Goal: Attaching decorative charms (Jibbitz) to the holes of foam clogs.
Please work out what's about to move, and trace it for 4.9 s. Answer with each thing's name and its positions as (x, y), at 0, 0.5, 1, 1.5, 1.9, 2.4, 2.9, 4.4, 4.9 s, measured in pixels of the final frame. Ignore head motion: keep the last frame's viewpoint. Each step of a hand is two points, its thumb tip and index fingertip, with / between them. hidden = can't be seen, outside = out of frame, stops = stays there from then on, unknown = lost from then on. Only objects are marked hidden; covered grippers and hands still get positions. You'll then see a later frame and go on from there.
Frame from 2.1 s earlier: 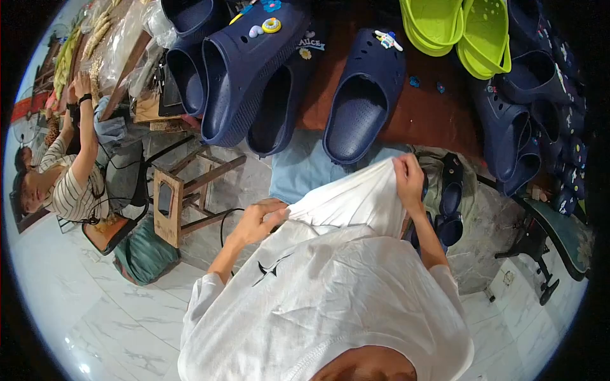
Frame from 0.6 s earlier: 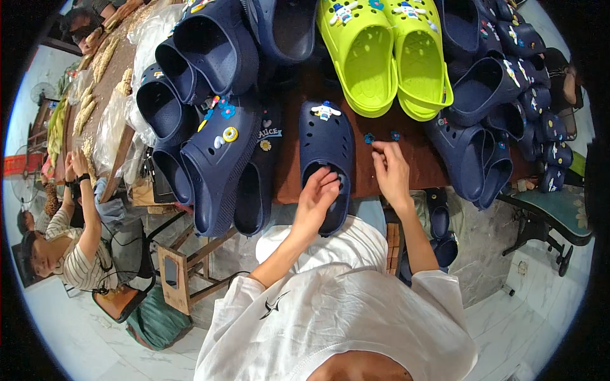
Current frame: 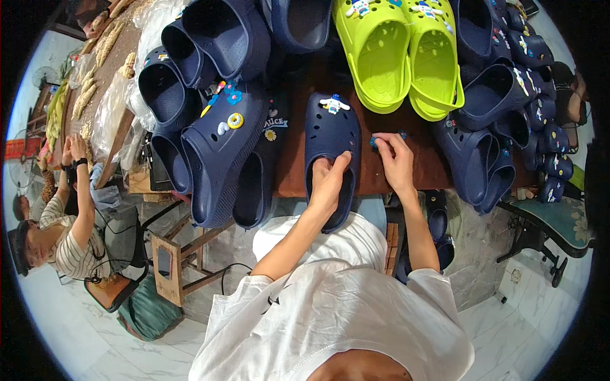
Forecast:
navy clog with white character charm: (333, 152) (332, 158) (335, 159) (335, 158) (331, 164) (330, 165) (331, 165) (320, 178) (320, 176)
blue flower charm: (375, 143) (356, 162) (358, 163) (358, 166) (351, 162) (350, 163) (352, 163) hidden hidden
blue flower charm: (404, 135) (404, 135) (404, 135) (404, 135) (404, 135) (404, 135) (403, 134) (341, 173) (343, 170)
left hand: (347, 154)/(347, 150) (341, 165)/(346, 159) (347, 173)/(351, 165) (350, 179)/(349, 171) (344, 174)/(342, 165) (337, 174)/(334, 164) (308, 164)/(323, 151) (344, 182)/(334, 168) (344, 181)/(336, 166)
right hand: (377, 142)/(376, 136) (360, 161)/(354, 155) (362, 162)/(358, 157) (359, 165)/(361, 160) (357, 162)/(354, 156) (411, 147)/(412, 136) (401, 139)/(406, 130) (351, 176)/(345, 158) (348, 169)/(351, 162)

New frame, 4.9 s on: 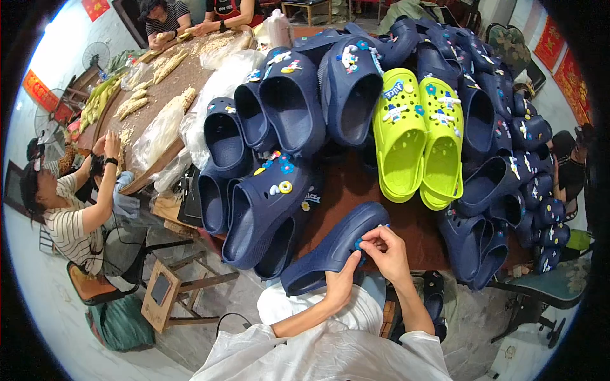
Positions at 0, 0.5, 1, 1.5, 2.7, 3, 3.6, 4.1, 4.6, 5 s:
navy clog with white character charm: (335, 248) (333, 241) (340, 240) (337, 240) (327, 227) (327, 223) (338, 235) (342, 237) (335, 221) (333, 220)
blue flower charm: hidden hidden hidden (350, 244) (328, 214) (328, 208) (348, 234) (359, 239) (351, 218) (350, 218)
blue flower charm: (358, 244) (343, 233) (342, 227) (330, 222) (317, 202) (318, 198) (332, 217) (335, 219) (330, 196) (328, 197)
left hand: (357, 253)/(352, 241) (330, 240)/(339, 236) (332, 237)/(341, 232) (323, 227)/(332, 221) (317, 223)/(318, 225) (318, 216)/(316, 217) (337, 246)/(334, 238) (335, 234)/(345, 232) (327, 207)/(338, 208) (346, 235)/(333, 217)
right hand: (362, 243)/(365, 238) (346, 243)/(347, 228) (348, 238)/(349, 223) (360, 250)/(365, 238) (319, 262)/(345, 242) (330, 268)/(342, 254) (378, 265)/(377, 256) (359, 240)/(360, 227) (354, 223)/(357, 206) (393, 211)/(396, 197)

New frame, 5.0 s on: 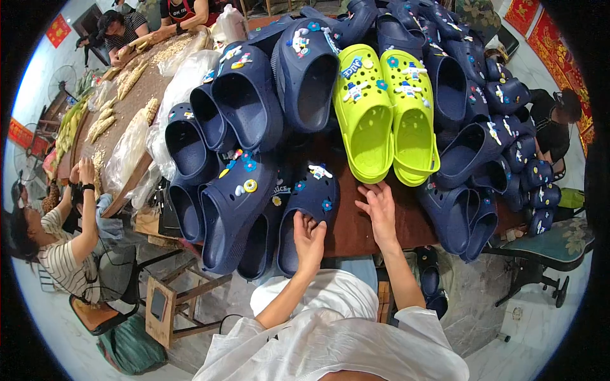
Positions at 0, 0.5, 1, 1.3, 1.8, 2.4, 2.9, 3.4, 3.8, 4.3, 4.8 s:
lime green clog stack (left foot): (364, 112) (364, 112) (363, 113) (363, 117) (373, 214) (357, 243) (358, 239) (363, 245) (360, 238) stops
lime green clog stack (right foot): (411, 116) (411, 116) (410, 117) (413, 122) (419, 214) (396, 241) (397, 235) (399, 238) stops
white and blue character charm: (408, 90) (408, 90) (408, 90) (408, 90) (426, 215) (401, 225) (402, 216) (405, 220) (405, 223) (404, 226) (403, 227)
left hand: (324, 223)/(309, 206) (348, 215)/(329, 188) (365, 163)/(344, 139) (356, 173)/(343, 145) (347, 274)/(337, 240) (347, 288)/(333, 263) (355, 279)/(338, 254) (355, 260)/(350, 228) (356, 250)/(371, 228) (355, 245)/(369, 223) (354, 250)/(363, 235)
right hand: (369, 192)/(371, 177) (416, 188)/(411, 177) (427, 169)/(423, 159) (416, 183)/(419, 167) (398, 271)/(409, 247) (393, 285)/(395, 267) (406, 265)/(404, 254) (413, 233)/(419, 218) (397, 238)/(404, 220) (403, 248)/(413, 235) (377, 268)/(384, 258)

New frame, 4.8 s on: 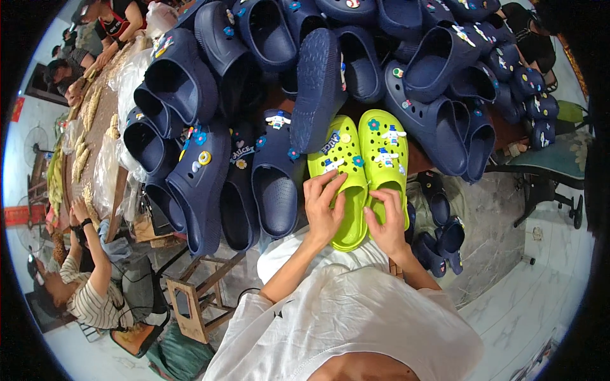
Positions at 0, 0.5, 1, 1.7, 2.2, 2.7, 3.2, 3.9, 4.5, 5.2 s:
navy clog with unicorn and flower charms: (318, 90) (318, 90) (302, 88) (261, 62) (298, 74) (307, 78) stops
white and blue character charm: (386, 157) (385, 155) (385, 154) (383, 148) (382, 147) (382, 147) hidden hidden (398, 147) (412, 159)
left hand: (339, 194)/(343, 175) (322, 151)/(298, 124) (284, 119)/(270, 97) (249, 96)/(234, 84) (275, 108)/(253, 86) (340, 139)/(345, 112) (369, 135)/(375, 119) (375, 131)/(374, 121) (383, 129)/(380, 123) (394, 152)/(385, 138)
right hand: (369, 208)/(374, 195) (386, 186)/(393, 177) (373, 194)/(382, 179) (367, 185)/(372, 167) (377, 188)/(382, 171) (397, 136)/(398, 121) (385, 134)/(383, 124) (386, 130)/(385, 120) (404, 149)/(402, 145) (400, 159)/(406, 156)

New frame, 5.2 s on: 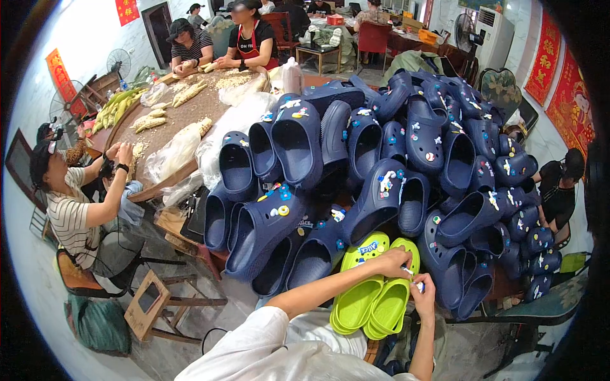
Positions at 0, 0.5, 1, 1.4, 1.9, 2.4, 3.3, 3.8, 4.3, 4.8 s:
white and blue character charm: (419, 286) (421, 282) (417, 274) (403, 251) hidden hidden hidden hidden hidden hidden
left hand: (407, 278)/(405, 266) (408, 272)/(407, 262) (405, 260)/(406, 255) (367, 238)/(369, 236) (377, 239)/(379, 236) (387, 233)/(393, 220) (369, 251)/(372, 237) (370, 250)/(369, 244) (365, 255)/(368, 247) (362, 253)/(367, 243)
right hand: (410, 284)/(415, 284) (416, 276)/(418, 274) (411, 267)/(412, 266) (395, 247)/(394, 245) (392, 235)/(393, 232) (394, 235)/(397, 218) (379, 250)/(385, 244) (380, 247)/(385, 241) (376, 265)/(388, 257) (394, 243)/(394, 241)

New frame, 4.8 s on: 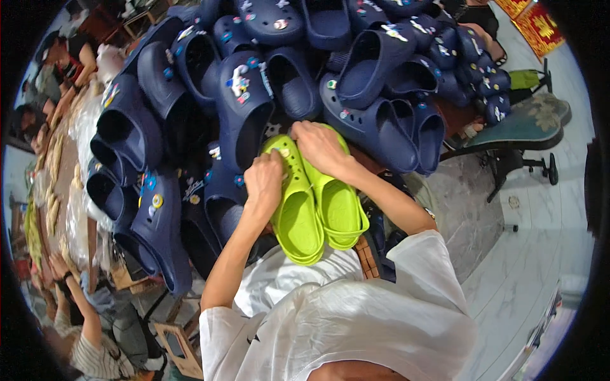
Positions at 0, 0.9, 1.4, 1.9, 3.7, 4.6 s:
left hand: (276, 168)/(273, 156) (277, 159)/(275, 152) (273, 161)/(268, 152) (275, 157)/(271, 151) (275, 160)/(271, 157) (308, 190)/(288, 166)
right hand: (302, 137)/(300, 135) (286, 154)/(278, 142) (283, 151)/(278, 146) (285, 150)/(281, 144) (288, 147)/(290, 137) (285, 141)/(288, 135)

